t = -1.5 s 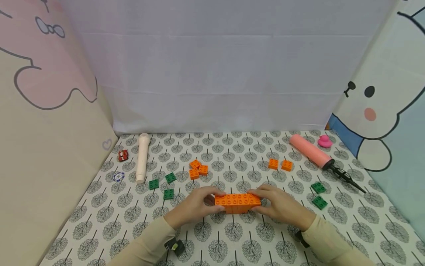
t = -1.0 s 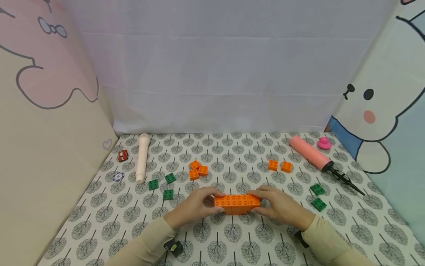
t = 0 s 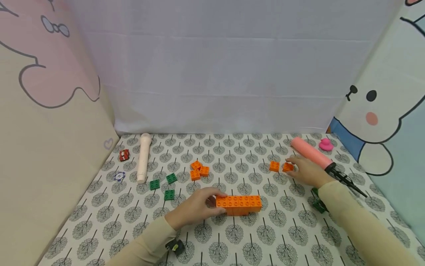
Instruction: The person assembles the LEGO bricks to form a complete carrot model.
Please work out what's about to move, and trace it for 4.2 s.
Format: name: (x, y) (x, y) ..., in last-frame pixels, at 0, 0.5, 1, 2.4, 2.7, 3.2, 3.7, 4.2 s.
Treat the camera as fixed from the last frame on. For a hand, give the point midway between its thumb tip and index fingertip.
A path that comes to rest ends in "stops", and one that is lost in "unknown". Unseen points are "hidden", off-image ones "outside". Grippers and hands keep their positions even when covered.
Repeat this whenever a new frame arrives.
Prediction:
orange square LEGO brick: (288, 167) (288, 168) (266, 177) (252, 199) stops
right hand: (286, 167) (285, 168) (265, 178) (251, 200) (251, 200) (250, 201) (251, 191) (270, 161)

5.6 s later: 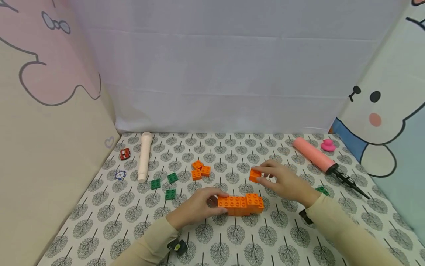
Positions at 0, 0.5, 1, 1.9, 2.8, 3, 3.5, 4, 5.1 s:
orange square LEGO brick: (255, 176) (241, 193) (240, 199) stops
orange square LEGO brick: (197, 175) (197, 175) (197, 175) (197, 175) (197, 175) (197, 175) (197, 175) (197, 176) (228, 197)
left hand: (228, 204) (227, 204) (227, 204) (228, 204) (227, 204) (221, 193) (200, 173) (196, 175) (227, 198)
right hand: (253, 175) (239, 195) (238, 199) (238, 201) (250, 202) stops

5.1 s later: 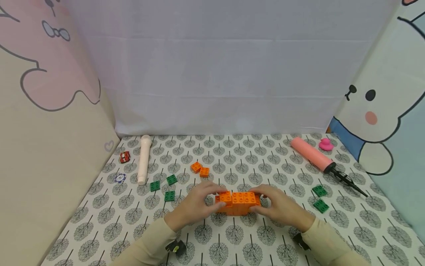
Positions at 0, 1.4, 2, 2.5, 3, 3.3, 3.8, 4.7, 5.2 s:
orange square LEGO brick: (205, 172) (205, 172) (205, 172) (204, 172) (204, 172) (204, 173) (213, 175) (245, 195) (246, 196)
left hand: (225, 198) (225, 200) (226, 200) (216, 181) (206, 173) (205, 173) (214, 175) (243, 195) (243, 196)

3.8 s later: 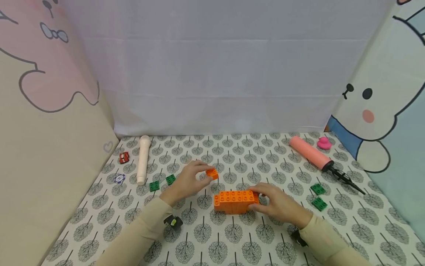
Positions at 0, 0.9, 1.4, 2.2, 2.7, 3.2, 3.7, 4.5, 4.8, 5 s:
orange square LEGO brick: (212, 174) (244, 194) stops
orange square LEGO brick: (196, 166) (196, 166) (196, 166) (196, 166) (196, 166) (196, 166) (196, 167) (214, 176) (227, 190) (228, 193)
left hand: (213, 174) (242, 193) (242, 195) (243, 196) (236, 186) (197, 164) (196, 167) (213, 175) (226, 190) (227, 193)

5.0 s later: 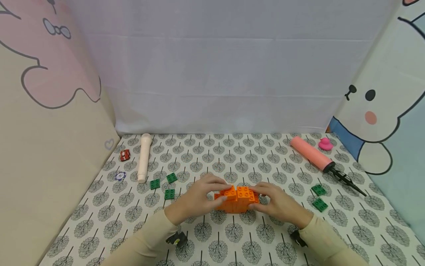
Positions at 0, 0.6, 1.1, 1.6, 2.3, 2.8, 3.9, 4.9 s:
green square LEGO brick: (169, 194) (169, 194) (169, 194) (169, 194) (169, 194) hidden (179, 191) (225, 190)
left hand: (228, 193) (231, 194) (230, 195) (230, 195) (230, 196) (198, 191) (178, 192) (223, 192)

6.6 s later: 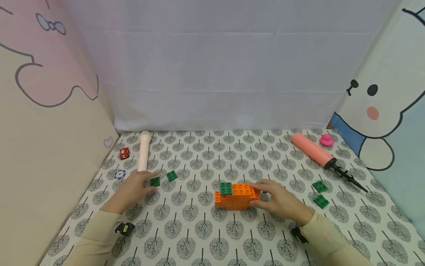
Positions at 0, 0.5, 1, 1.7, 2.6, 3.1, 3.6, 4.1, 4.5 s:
green square LEGO brick: (155, 182) (156, 183) (170, 175) (233, 185) (238, 188) stops
left hand: (156, 181) (156, 184) (171, 176) (233, 186) (239, 188) (238, 189) (236, 189) (231, 191) (231, 192)
right hand: (247, 194) (247, 195) (247, 194) (247, 195) (246, 195) (247, 194) (246, 195) (259, 190) (309, 196)

